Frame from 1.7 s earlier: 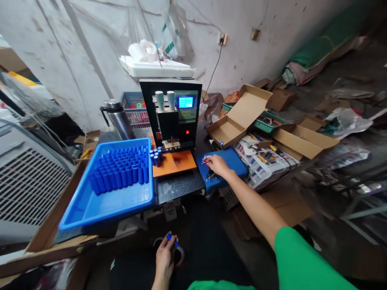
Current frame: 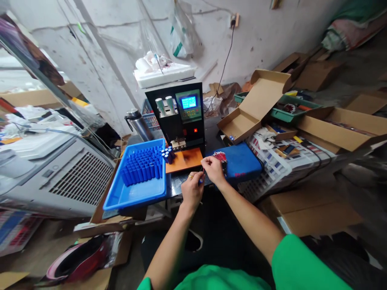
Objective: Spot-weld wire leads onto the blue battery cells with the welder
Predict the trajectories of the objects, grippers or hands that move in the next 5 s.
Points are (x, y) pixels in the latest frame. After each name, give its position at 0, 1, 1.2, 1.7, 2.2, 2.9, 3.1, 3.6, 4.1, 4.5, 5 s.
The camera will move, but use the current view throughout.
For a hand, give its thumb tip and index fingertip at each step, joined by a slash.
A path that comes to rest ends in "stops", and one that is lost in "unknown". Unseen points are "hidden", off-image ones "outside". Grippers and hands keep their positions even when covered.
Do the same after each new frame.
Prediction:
blue battery cell: (200, 181) (181, 179) (182, 178) (182, 159) stops
red and black wire lead: (203, 166) (194, 169) (195, 169) (201, 161) (190, 155) (191, 152) (190, 152) (188, 153) (184, 154) stops
left hand: (205, 177)/(205, 173) (192, 173)/(191, 176) (193, 173)/(191, 177) (187, 160)/(186, 156) (187, 158)/(186, 156) stops
right hand: (202, 159)/(203, 162) (192, 172)/(193, 174) (193, 172)/(195, 175) (200, 160)/(201, 163) (191, 151)/(193, 153) (194, 149)/(194, 152) (193, 149)/(194, 152) (190, 149)/(191, 152) (184, 151)/(183, 153) stops

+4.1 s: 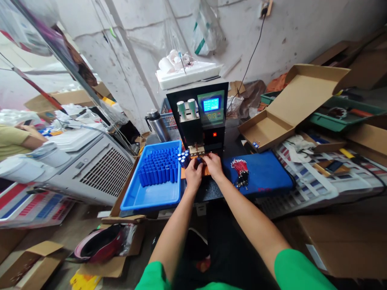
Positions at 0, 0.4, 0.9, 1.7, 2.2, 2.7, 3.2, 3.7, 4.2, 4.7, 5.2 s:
red and black wire lead: (201, 158) (201, 158) (201, 158) (203, 161) (206, 165) (203, 168) (203, 167) (208, 162) (207, 160) (207, 157) (204, 158)
left hand: (202, 163)/(201, 158) (202, 163)/(201, 158) (202, 163)/(201, 158) (203, 163)/(202, 160) (204, 177)/(203, 175) (202, 172)/(203, 173) (201, 171)/(202, 169) (204, 170)/(205, 160) (202, 162)/(201, 164) (201, 162)/(201, 158) (201, 163)/(201, 158)
right hand: (202, 155)/(201, 157) (202, 155)/(201, 157) (202, 155)/(201, 158) (202, 160)/(207, 166) (204, 159)/(208, 165) (203, 166)/(204, 166) (205, 164)/(206, 166) (207, 158)/(210, 162) (208, 155)/(211, 160) (210, 152)/(211, 157) unknown

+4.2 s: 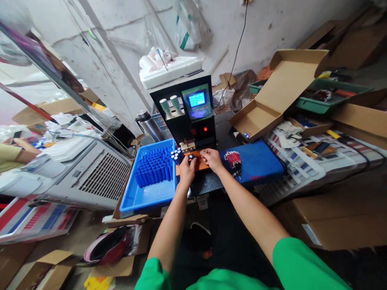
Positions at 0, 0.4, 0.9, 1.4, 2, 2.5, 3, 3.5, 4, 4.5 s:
blue battery cell: (190, 159) (190, 157) (191, 157) (192, 157) (192, 158) (192, 158) (196, 158) (227, 128) (243, 131) (240, 135)
red and black wire lead: (199, 155) (199, 153) (196, 154) (194, 154) (194, 154) (194, 154) (197, 160) (230, 130) (245, 133) hidden

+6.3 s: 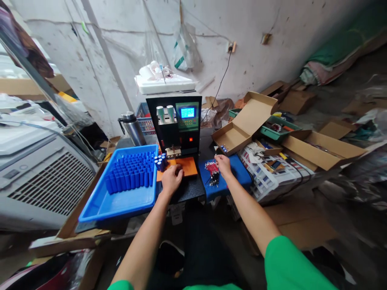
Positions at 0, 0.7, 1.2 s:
red and black wire lead: hidden (198, 170) (185, 180)
left hand: (181, 169)/(181, 166) (199, 175)/(198, 178) (186, 183)/(186, 186)

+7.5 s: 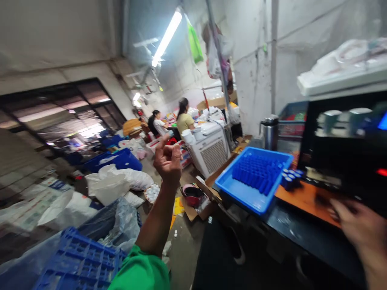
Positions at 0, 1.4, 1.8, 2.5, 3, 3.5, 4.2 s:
red and black wire lead: hidden (334, 188) (330, 185) (322, 175) stops
blue battery cell: hidden (295, 176) (311, 178) stops
left hand: (180, 147)/(168, 136) (301, 180)/(299, 174) (317, 182)/(317, 178) (319, 181)/(322, 175) (316, 181)/(319, 175) stops
right hand: (330, 195)/(328, 203) (341, 185)/(340, 191) (335, 181)/(336, 188) (326, 173)/(325, 177) (323, 174)/(321, 176) (321, 174)/(319, 176) (321, 177)/(321, 180)

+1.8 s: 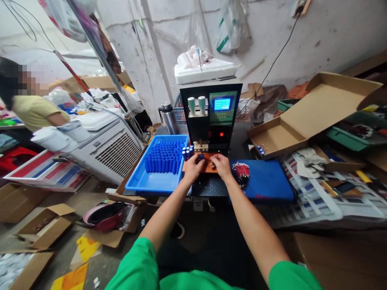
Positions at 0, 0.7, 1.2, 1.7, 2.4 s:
right hand: (210, 156)/(212, 159) (206, 152)/(207, 155) stops

